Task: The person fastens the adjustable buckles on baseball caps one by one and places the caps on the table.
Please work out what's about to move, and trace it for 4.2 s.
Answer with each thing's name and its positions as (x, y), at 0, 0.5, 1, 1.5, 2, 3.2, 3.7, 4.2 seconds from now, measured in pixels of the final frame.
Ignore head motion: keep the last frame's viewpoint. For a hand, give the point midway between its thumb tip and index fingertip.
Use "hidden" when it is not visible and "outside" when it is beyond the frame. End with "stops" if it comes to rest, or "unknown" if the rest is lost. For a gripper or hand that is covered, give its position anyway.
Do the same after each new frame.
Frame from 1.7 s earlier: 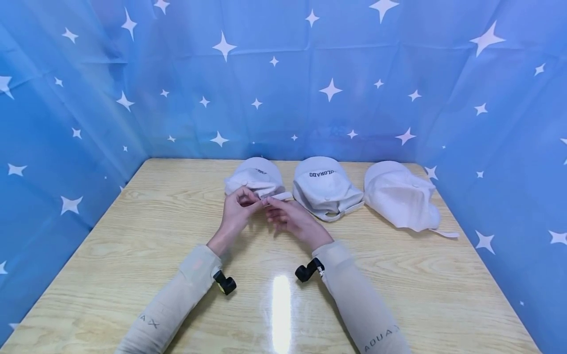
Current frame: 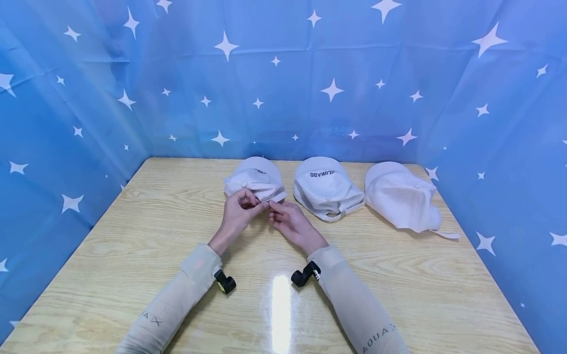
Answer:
white baseball cap with dark lettering: (255, 180) (255, 180) (256, 180) (256, 180) (261, 183) (258, 192) (254, 188) (249, 188)
left hand: (267, 204) (268, 205) (268, 206) (254, 196) (240, 192) (236, 187) (233, 182) (230, 181)
right hand: (277, 204) (277, 204) (278, 205) (287, 196) (291, 196) (294, 191) (286, 192) (277, 194)

